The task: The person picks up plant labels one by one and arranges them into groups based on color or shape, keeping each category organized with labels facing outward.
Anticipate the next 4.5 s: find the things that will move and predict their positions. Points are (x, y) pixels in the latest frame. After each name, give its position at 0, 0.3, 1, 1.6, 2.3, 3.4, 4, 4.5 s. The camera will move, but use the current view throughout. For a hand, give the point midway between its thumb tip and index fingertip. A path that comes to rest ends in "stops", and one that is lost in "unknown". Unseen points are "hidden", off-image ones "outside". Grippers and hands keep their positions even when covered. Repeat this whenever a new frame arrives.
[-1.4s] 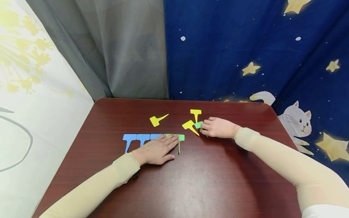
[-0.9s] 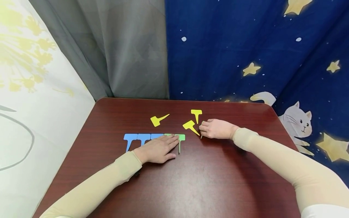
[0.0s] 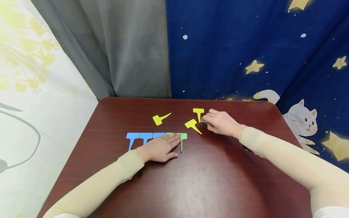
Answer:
green T-shaped plant label: (204, 121) (202, 124) (193, 138) stops
right hand: (203, 123) (201, 126) (193, 141) (192, 144) (191, 141) (191, 129) stops

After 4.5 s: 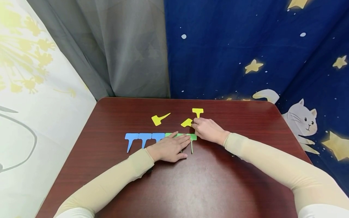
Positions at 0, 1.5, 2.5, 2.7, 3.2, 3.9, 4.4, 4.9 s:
yellow T-shaped plant label: (189, 124) (202, 133) (202, 139) stops
right hand: (192, 128) (204, 138) (197, 143) (198, 142) (198, 141) (195, 122) (192, 118) (193, 118)

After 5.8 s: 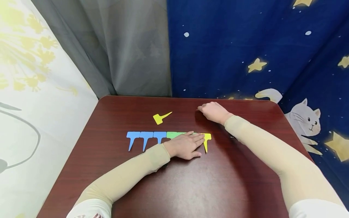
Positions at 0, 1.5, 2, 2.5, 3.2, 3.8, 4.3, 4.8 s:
yellow T-shaped plant label: (200, 109) (213, 134) (214, 136) (218, 140) stops
right hand: (197, 110) (213, 137) (210, 141) (211, 139) (210, 137) (195, 123) (173, 118) (165, 115)

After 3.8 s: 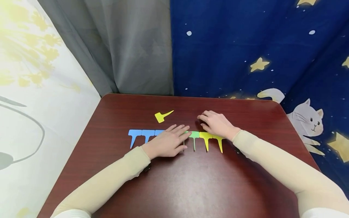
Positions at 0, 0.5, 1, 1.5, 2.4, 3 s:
yellow T-shaped plant label: (161, 117) (161, 117) (161, 117) (165, 114) (202, 119) (225, 127)
left hand: (186, 141) (167, 144) (157, 145) (157, 145) (170, 140) (169, 139)
right hand: (197, 122) (175, 116) (167, 114) (171, 115) (206, 123) (227, 135)

